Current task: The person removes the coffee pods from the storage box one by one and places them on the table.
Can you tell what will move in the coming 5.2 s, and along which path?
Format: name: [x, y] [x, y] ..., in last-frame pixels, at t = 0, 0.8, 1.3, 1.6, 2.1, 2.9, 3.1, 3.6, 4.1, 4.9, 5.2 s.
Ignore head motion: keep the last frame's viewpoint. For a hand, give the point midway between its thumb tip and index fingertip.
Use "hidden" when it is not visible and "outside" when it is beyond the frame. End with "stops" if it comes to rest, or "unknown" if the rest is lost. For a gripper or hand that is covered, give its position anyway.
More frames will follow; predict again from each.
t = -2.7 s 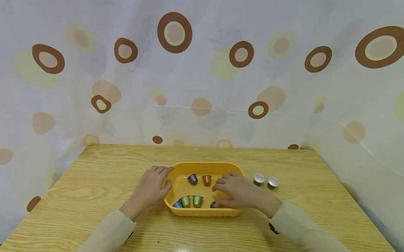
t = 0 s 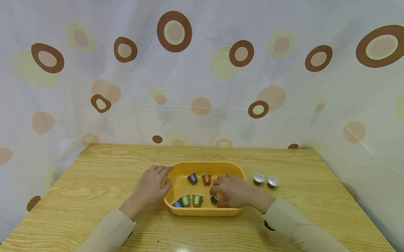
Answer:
black coffee pod: [215, 199] [225, 188] [233, 180] [240, 176] [253, 175] [254, 185] stops
right hand: [218, 198] [225, 187] [232, 179] [238, 175] [250, 173] [254, 184] [253, 185] [252, 187] [252, 187] [251, 183] [250, 180]

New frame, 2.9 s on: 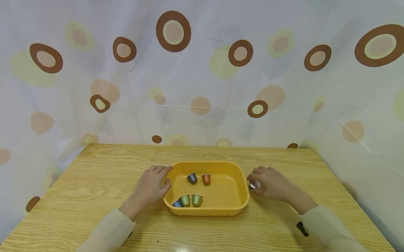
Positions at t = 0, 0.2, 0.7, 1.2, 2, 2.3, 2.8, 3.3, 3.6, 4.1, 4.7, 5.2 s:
right hand: [253, 183] [252, 185] [252, 187] [251, 187] [250, 182] [250, 179] [248, 172] [239, 172] [232, 173] [222, 173] [215, 175] [212, 176]

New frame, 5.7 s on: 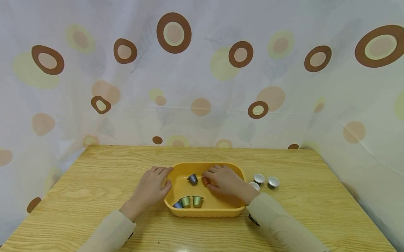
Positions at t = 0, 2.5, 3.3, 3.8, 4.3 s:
right hand: [209, 178] [219, 180] [217, 181] [223, 181] [225, 181]

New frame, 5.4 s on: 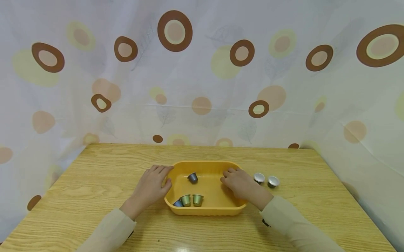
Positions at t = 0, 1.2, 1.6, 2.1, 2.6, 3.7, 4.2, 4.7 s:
red-orange coffee pod: hidden hidden [226, 184] [230, 181] [239, 177] [265, 180] [268, 186] [268, 190]
right hand: [231, 182] [230, 182] [230, 183] [232, 180] [238, 176] [262, 178] [266, 185] [266, 191]

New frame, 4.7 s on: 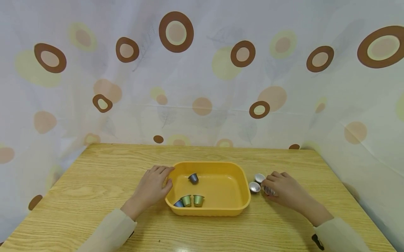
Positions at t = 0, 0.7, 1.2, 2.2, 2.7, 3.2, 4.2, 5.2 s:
right hand: [267, 191] [266, 193] [265, 191] [251, 174] [236, 173] [224, 174] [213, 171] [202, 171]

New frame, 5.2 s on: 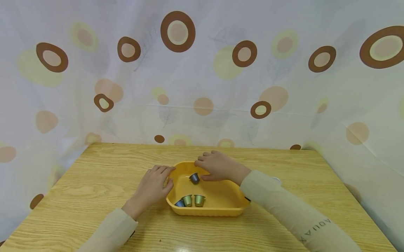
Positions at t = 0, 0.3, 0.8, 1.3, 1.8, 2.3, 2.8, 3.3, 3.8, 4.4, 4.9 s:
dark blue coffee pod: [195, 178] [195, 178] [194, 179] [194, 179] [194, 182] hidden hidden hidden hidden [201, 182] [204, 179]
right hand: [203, 170] [201, 173] [200, 176] [200, 178] [199, 180] [199, 178] [200, 179] [200, 180] [200, 180] [205, 179] [206, 178]

